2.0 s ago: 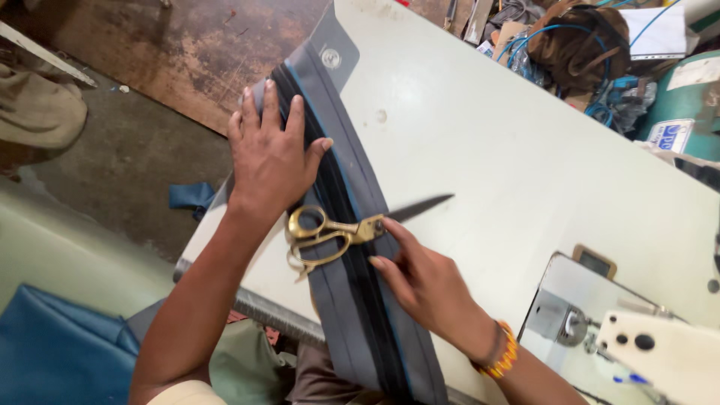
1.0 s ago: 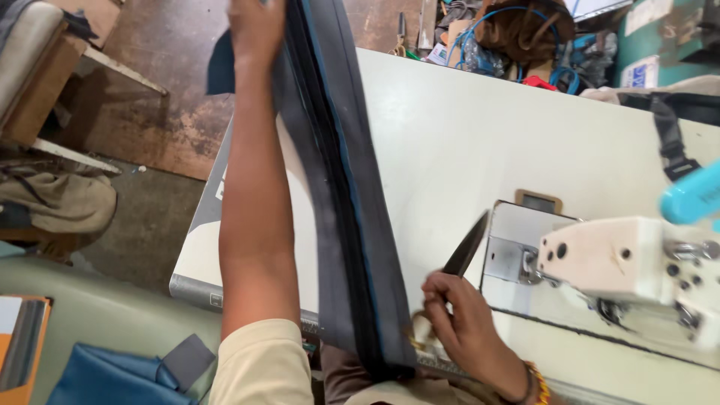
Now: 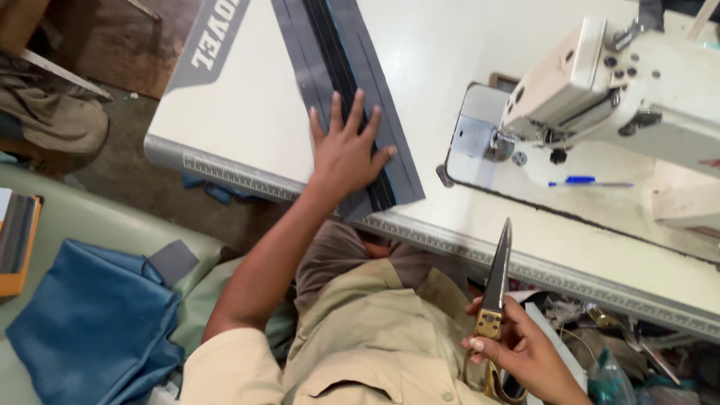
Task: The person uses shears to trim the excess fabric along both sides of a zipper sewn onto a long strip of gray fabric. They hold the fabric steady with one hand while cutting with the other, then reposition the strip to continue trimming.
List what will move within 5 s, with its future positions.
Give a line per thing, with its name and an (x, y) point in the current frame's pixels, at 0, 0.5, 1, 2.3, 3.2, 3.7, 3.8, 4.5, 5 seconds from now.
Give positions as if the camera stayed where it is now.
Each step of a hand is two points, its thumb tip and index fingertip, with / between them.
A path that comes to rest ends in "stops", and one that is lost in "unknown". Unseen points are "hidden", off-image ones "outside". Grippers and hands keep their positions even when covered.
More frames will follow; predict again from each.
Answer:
shears with gold handles: (489, 318) (498, 299) (499, 294) (407, 262) (409, 253) (414, 262) (413, 265) (409, 252) (411, 254)
gray fabric strip with black zipper: (341, 90) (339, 119) (334, 142) (330, 109) (342, 129) stops
left hand: (391, 143)/(375, 104) (385, 231)/(381, 202) (369, 222)/(356, 210) (360, 200)/(356, 183) (366, 213)/(365, 200) (367, 217)/(366, 204) (368, 218)/(366, 205) (368, 222)/(367, 211) (369, 224)/(368, 214)
right hand: (477, 339)/(478, 300) (500, 342)/(516, 306) (492, 367)/(489, 336) (418, 290)/(406, 314) (408, 280)/(402, 301) (412, 292)/(410, 319) (411, 295)/(411, 321) (407, 283)/(402, 306) (408, 282)/(410, 311)

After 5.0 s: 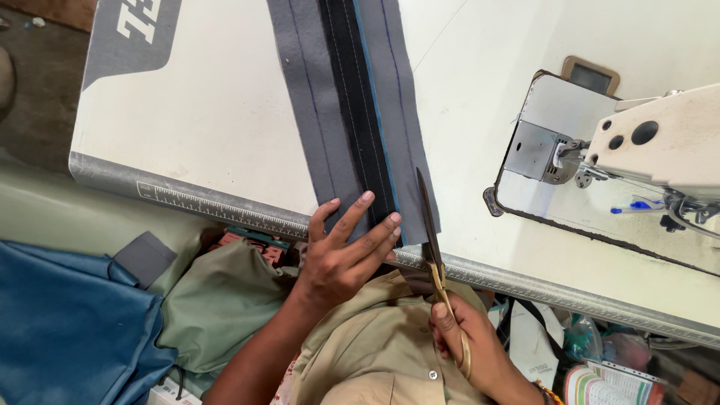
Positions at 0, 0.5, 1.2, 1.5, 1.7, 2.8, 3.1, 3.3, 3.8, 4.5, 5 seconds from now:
left hand: (397, 250)/(394, 236) (397, 254)/(396, 239) (397, 256)/(396, 241) (398, 257)/(396, 241) (398, 257)/(396, 241) (397, 257)/(396, 243) (397, 261)/(396, 245) (398, 264)/(398, 249) stops
right hand: (438, 306)/(437, 331) (440, 315)/(438, 340) (438, 318)/(439, 345) (441, 313)/(434, 337) (438, 310)/(436, 338) (433, 304)/(436, 332) (437, 304)/(434, 330) (436, 293)/(434, 320) (433, 292)/(437, 323) (429, 289)/(428, 318) (437, 298)/(429, 325)

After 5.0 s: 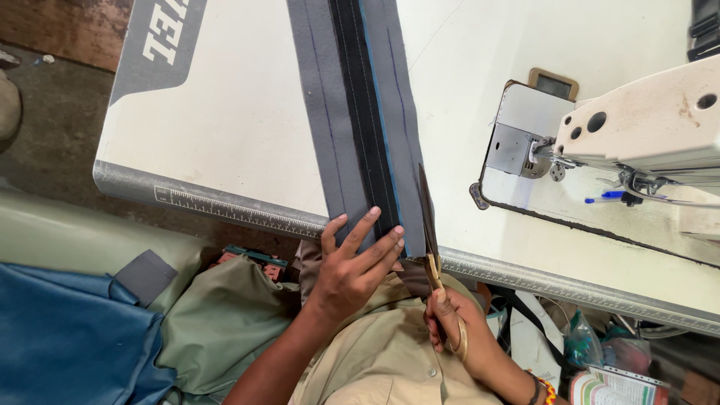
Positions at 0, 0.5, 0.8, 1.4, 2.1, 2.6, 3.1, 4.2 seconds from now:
shears with gold handles: (433, 259) (433, 265) (428, 243) (426, 233) (423, 206) (425, 219) (463, 279) (463, 276)
gray fabric strip with black zipper: (364, 128) (366, 131) (366, 128) (367, 122) (368, 114) (369, 122) (426, 166) (425, 158)
left hand: (398, 261)/(398, 247) (398, 261)/(398, 247) (394, 258)/(398, 246) (393, 259)/(399, 245) (396, 265)/(399, 251) (402, 278)/(405, 263) (451, 204)/(443, 161) (458, 206)/(447, 136)
right hand: (438, 292)/(432, 321) (433, 298)/(434, 327) (433, 276)/(426, 303) (426, 261)/(428, 293) (429, 230)/(423, 266) (434, 245)/(430, 279) (470, 310)/(462, 335) (463, 307)/(459, 339)

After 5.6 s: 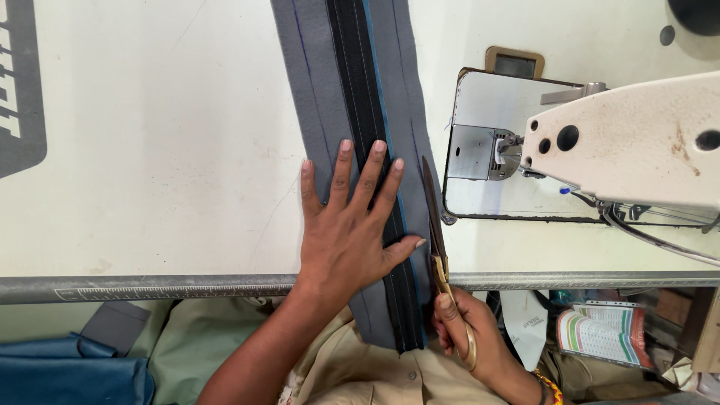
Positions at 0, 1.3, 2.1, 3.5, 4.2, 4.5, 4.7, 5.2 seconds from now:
shears with gold handles: (439, 260) (436, 226) (435, 284) (432, 265) (431, 255) (431, 255) (433, 257) (432, 264)
gray fabric strip with black zipper: (376, 174) (374, 165) (376, 225) (368, 180) stops
left hand: (421, 242)/(397, 166) (422, 245)/(397, 169) (405, 215)/(387, 179) (409, 199)/(388, 143) stops
right hand: (441, 296)/(440, 324) (433, 259)/(439, 289) (447, 319)/(441, 344) (429, 298)/(431, 327) (426, 288)/(427, 316) (424, 289)/(428, 320) (431, 292)/(427, 317) (428, 299)/(429, 326)

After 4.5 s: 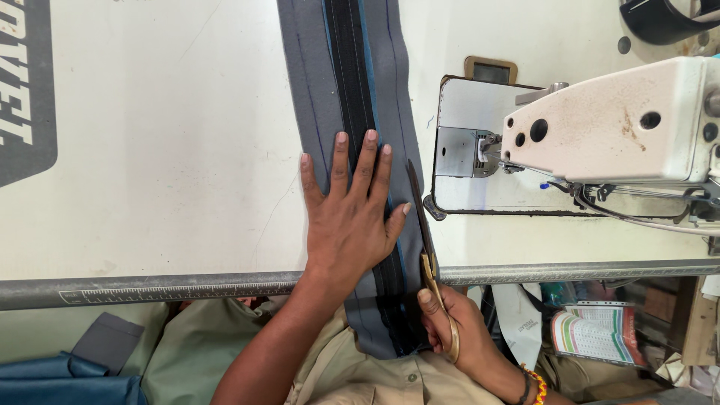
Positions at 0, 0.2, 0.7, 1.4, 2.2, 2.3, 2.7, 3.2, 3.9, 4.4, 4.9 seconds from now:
shears with gold handles: (428, 258) (430, 260) (429, 267) (428, 247) (427, 251) (427, 250) (424, 230) (421, 209) (419, 193) (419, 222) (423, 286)
gray fabric strip with black zipper: (367, 180) (367, 182) (366, 185) (366, 182) (365, 182) (365, 181) (366, 179) (365, 175) (364, 171) (363, 181) (370, 215)
left hand: (406, 204)/(385, 150) (406, 203)/(385, 150) (407, 203)/(386, 150) (406, 205)/(384, 151) (407, 205)/(385, 151) (406, 204)/(385, 151) (407, 205)/(385, 151) (406, 206)/(385, 150) (402, 205)/(384, 152) (403, 226)/(383, 172) (389, 231)/(387, 190)
right hand: (423, 291)/(428, 322) (429, 294)/(426, 319) (426, 301)/(428, 328) (424, 281)/(428, 311) (423, 286)/(429, 314) (425, 283)/(428, 313) (422, 262)/(428, 294) (426, 240)/(425, 273) (423, 219)/(421, 255) (427, 253)/(420, 283) (431, 320)/(423, 345)

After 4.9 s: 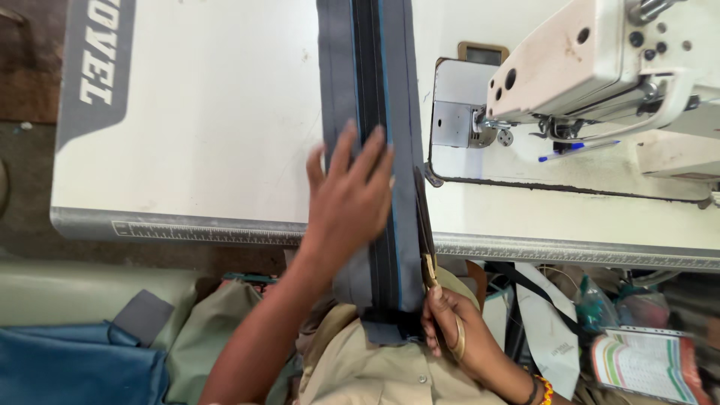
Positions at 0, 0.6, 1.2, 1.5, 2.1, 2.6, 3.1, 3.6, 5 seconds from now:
shears with gold handles: (428, 259) (424, 248) (424, 245) (422, 231) (422, 219) (421, 211) (420, 203) (419, 194) (421, 238)
gray fabric strip with black zipper: (375, 178) (374, 170) (373, 170) (374, 169) (372, 162) (373, 161) (373, 162) (372, 163) (371, 188)
left hand: (390, 192)/(390, 156) (401, 171)/(390, 121) (399, 174)/(388, 125) (401, 181)/(388, 132) (401, 188)/(387, 140) (400, 196)/(389, 147) (400, 207)/(388, 158) (400, 216)/(389, 166) (396, 170)/(388, 124)
right hand: (433, 289)/(427, 319) (424, 276)/(419, 308) (425, 272)/(418, 305) (424, 258)/(417, 291) (425, 246)/(418, 278) (424, 236)/(418, 269) (424, 228)/(417, 262) (425, 218)/(417, 252) (421, 266)/(414, 297)

